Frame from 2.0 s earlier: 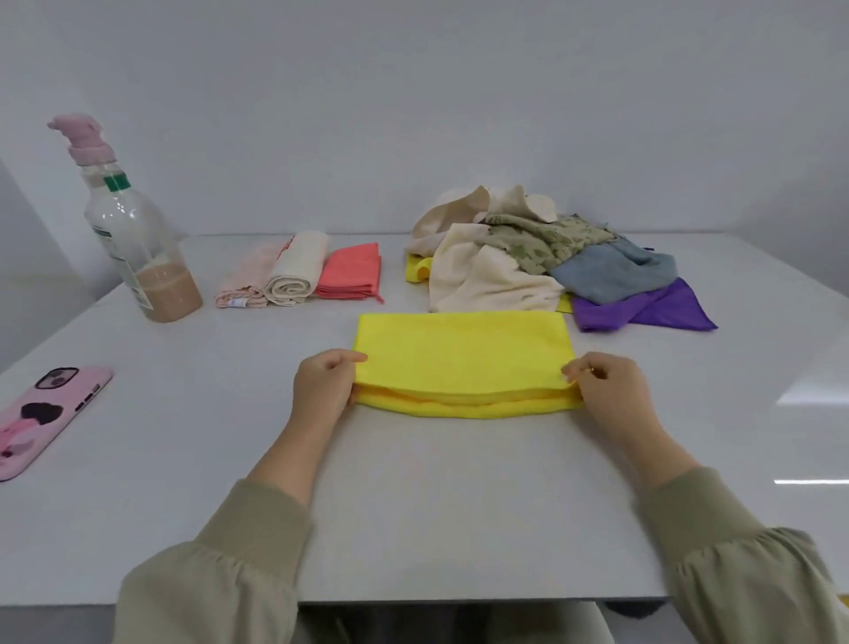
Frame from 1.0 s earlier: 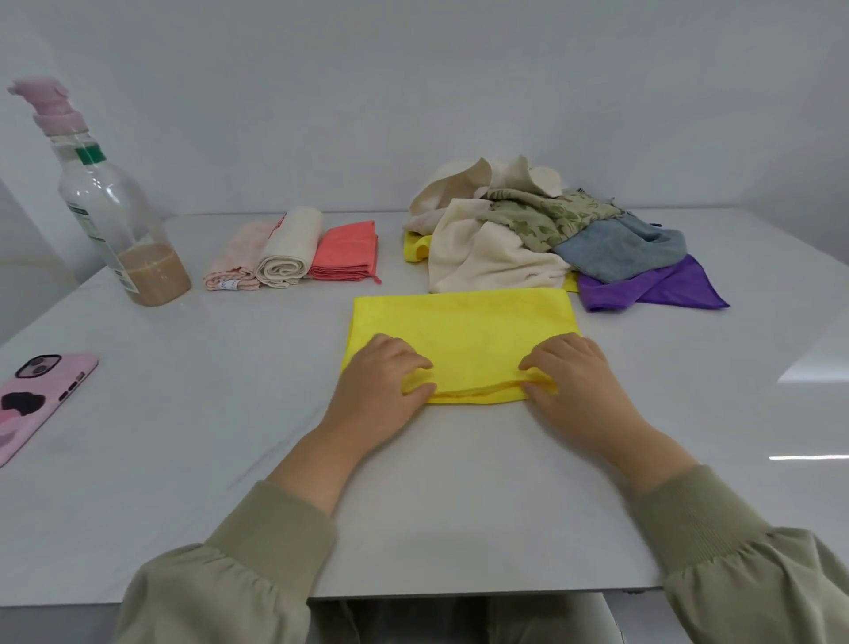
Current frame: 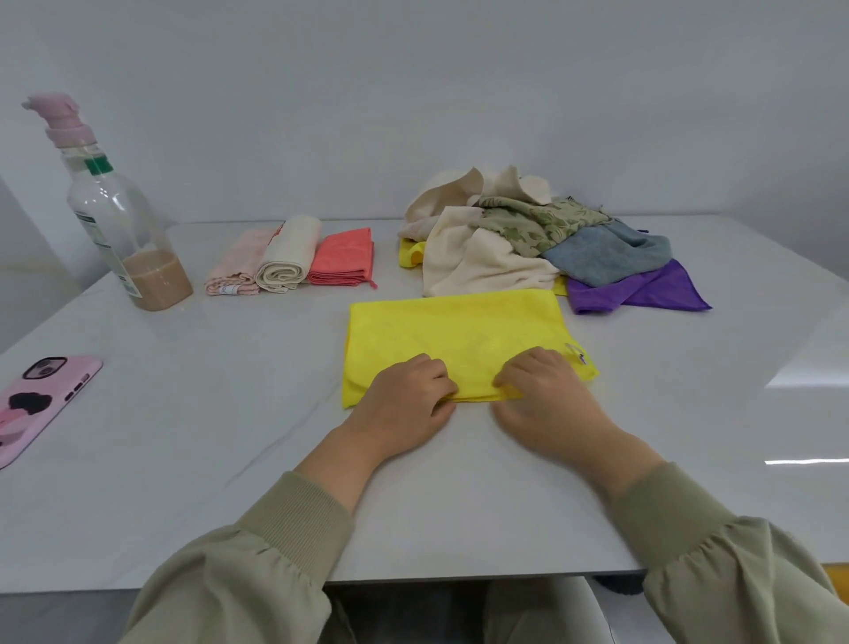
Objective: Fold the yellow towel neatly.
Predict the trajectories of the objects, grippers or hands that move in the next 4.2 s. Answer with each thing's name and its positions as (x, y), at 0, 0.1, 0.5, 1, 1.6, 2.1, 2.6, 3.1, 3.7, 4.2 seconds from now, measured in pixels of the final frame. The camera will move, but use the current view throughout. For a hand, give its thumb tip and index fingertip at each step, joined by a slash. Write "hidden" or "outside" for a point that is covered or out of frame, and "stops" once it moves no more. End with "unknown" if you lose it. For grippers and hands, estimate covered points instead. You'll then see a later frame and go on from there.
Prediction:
yellow towel: (462, 345) (462, 343) (460, 341) (460, 343) (463, 354) (457, 415) (473, 444) (470, 444) (470, 440) (469, 434)
left hand: (453, 400)/(447, 401) (452, 390)/(445, 401) (450, 382)/(444, 377) (433, 388)/(434, 398) (432, 371)/(420, 360) (445, 369)/(452, 345) (428, 332)/(416, 330) (413, 337)/(400, 308) (388, 330)/(382, 329) (388, 318)/(389, 304)
right hand: (499, 403)/(505, 394) (476, 410)/(489, 397) (548, 377)/(528, 362) (609, 389)/(595, 388) (503, 372)/(510, 365) (518, 366)/(473, 347) (522, 327)/(501, 304) (493, 337)/(485, 334) (484, 321)/(483, 312) (479, 333)/(483, 317)

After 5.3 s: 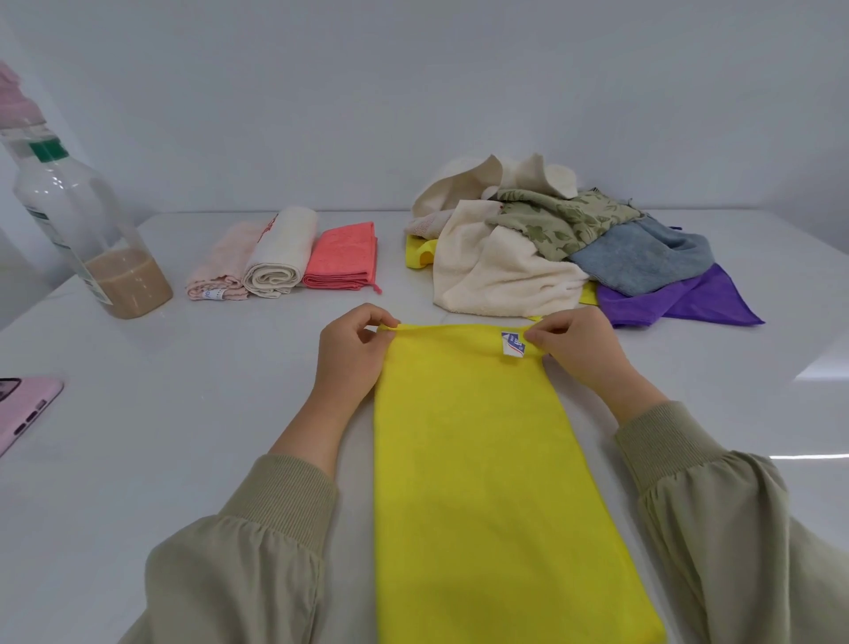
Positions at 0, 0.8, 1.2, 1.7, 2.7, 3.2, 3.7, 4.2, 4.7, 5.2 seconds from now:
yellow towel: (484, 471) (487, 476) (492, 459) (467, 345) (478, 364) (480, 373) (476, 371) (475, 371) (468, 413) (481, 405)
left hand: (387, 335)/(398, 329) (397, 346)/(396, 342) (393, 327)/(394, 326) (380, 251)/(388, 256) (399, 361)/(403, 337) (403, 387)/(418, 381) (398, 382)/(415, 376) (439, 405)/(427, 395) (456, 388)/(448, 350) (453, 390)/(447, 346)
right hand: (526, 330)/(523, 335) (535, 336)/(535, 337) (536, 312)/(540, 301) (544, 249)/(543, 256) (552, 339)/(550, 331) (563, 386)/(562, 372) (550, 379)/(551, 354) (534, 394)/(521, 388) (475, 377)/(472, 338) (505, 377)/(512, 346)

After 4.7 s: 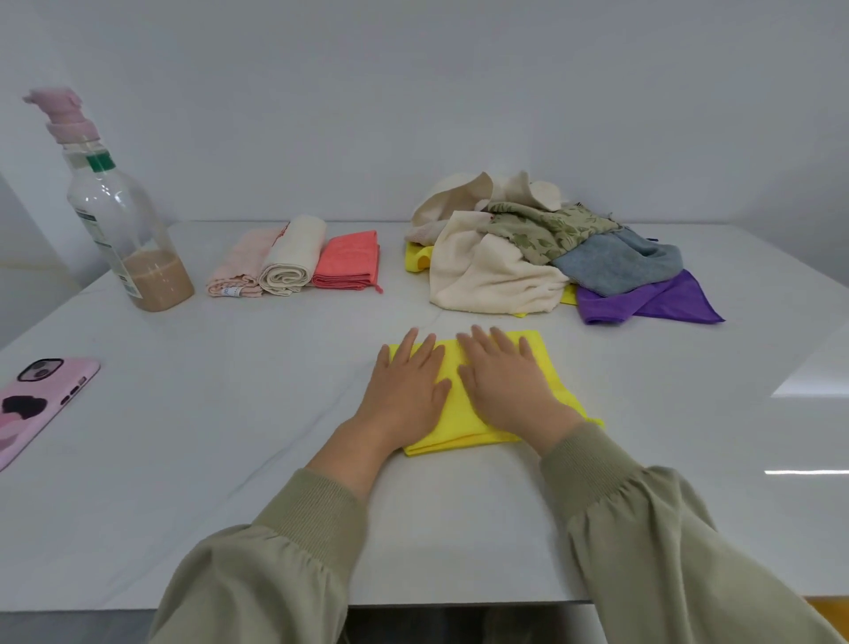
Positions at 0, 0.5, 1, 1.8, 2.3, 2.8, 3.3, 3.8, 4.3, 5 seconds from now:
yellow towel: (458, 394) (470, 389) (490, 390) (483, 397) (487, 391) (491, 377) (476, 372) (482, 367) (481, 363) (475, 362)
left hand: (447, 370)/(441, 339) (445, 374)/(441, 337) (478, 398)/(466, 356) (445, 364)/(422, 326) (448, 363)/(413, 334) (439, 346)/(440, 350) (401, 316)/(428, 335) (422, 386)/(442, 344) (434, 341)/(425, 324) (453, 367)/(448, 363)
right hand: (464, 361)/(462, 329) (491, 363)/(499, 337) (508, 373)/(505, 342) (504, 360)/(525, 339) (510, 362)/(510, 330) (531, 340)/(527, 331) (526, 337)/(510, 334) (533, 374)/(508, 338) (525, 360)/(511, 329) (488, 384)/(497, 363)

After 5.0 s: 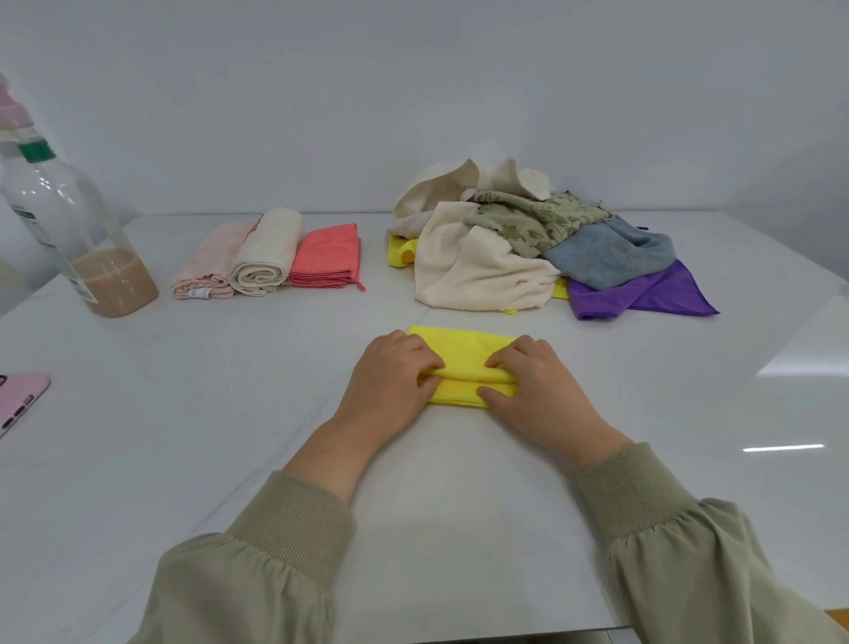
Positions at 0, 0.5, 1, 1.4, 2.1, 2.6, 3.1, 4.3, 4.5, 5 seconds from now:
yellow towel: (464, 365) (472, 367) (480, 367) (481, 364) (481, 362) (481, 364) (474, 366) (409, 316) (389, 293) (338, 221)
left hand: (441, 372)/(436, 367) (451, 390)/(439, 388) (434, 383)/(440, 393) (448, 386)/(440, 380) (428, 365)/(433, 376) (462, 342)/(463, 327) (463, 395)/(465, 343) (393, 327)/(386, 315) (372, 297)/(362, 282) (290, 248)/(302, 232)
right hand: (479, 388)/(488, 365) (509, 379)/(502, 363) (554, 411)/(531, 396) (517, 401)/(521, 388) (537, 380)/(526, 380) (501, 370)/(522, 391) (493, 368)/(491, 329) (429, 302)/(419, 307) (405, 287)/(405, 275) (350, 207)/(355, 212)

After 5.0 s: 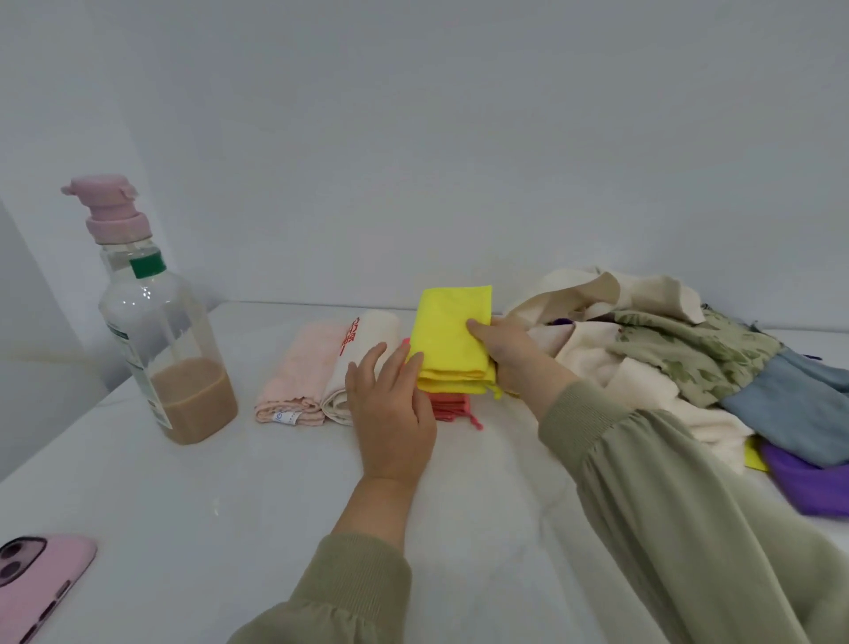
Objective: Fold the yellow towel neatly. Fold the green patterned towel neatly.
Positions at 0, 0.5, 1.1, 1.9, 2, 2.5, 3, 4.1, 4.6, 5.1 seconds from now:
yellow towel: (451, 337) (419, 358) (428, 359) stops
green patterned towel: (692, 353) (692, 353) (692, 353) (692, 353) (692, 353) (681, 321) (726, 349) (644, 408) (643, 486) (589, 531)
left hand: (406, 379)/(417, 356) (415, 399)/(417, 399) (425, 398)/(425, 386) (597, 452)/(576, 404) (594, 449)/(572, 405) (587, 436)/(563, 382) (766, 254)/(708, 188) (504, 175)/(517, 235) (501, 297)/(528, 316) (458, 390)/(466, 411)
right hand: (466, 321)/(466, 324) (426, 346)/(422, 324) (494, 372)/(483, 355) (664, 385)/(695, 356) (670, 374)/(709, 347) (733, 308)/(713, 322) outside outside outside (739, 411)/(760, 444)

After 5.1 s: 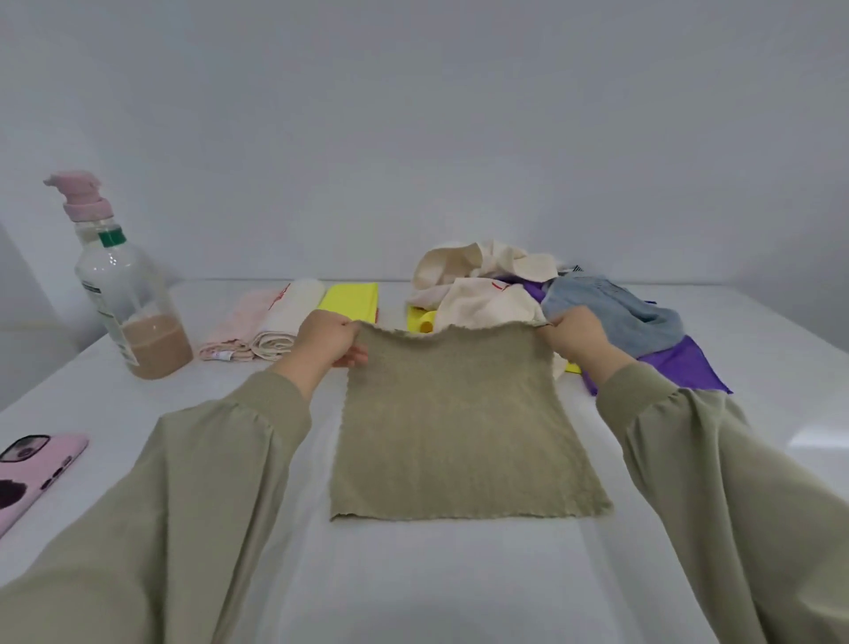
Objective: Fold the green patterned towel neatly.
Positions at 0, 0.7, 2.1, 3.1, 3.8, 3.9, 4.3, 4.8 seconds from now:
green patterned towel: (458, 422) (468, 397) (461, 445) (475, 476) (467, 514) (461, 519) (464, 513) (467, 513)
left hand: (357, 325)/(362, 339) (372, 403)/(375, 396) (420, 400)/(420, 380) (420, 412)/(420, 375) (428, 434)/(423, 396) (430, 437)/(435, 400) (398, 403)/(382, 374) (400, 400)/(380, 384)
right hand: (549, 328)/(555, 346) (574, 384)/(559, 381) (505, 410)/(500, 385) (531, 457)/(547, 466) (463, 471)/(481, 479) (473, 446)/(501, 468) (464, 412)/(468, 386) (457, 393)/(472, 389)

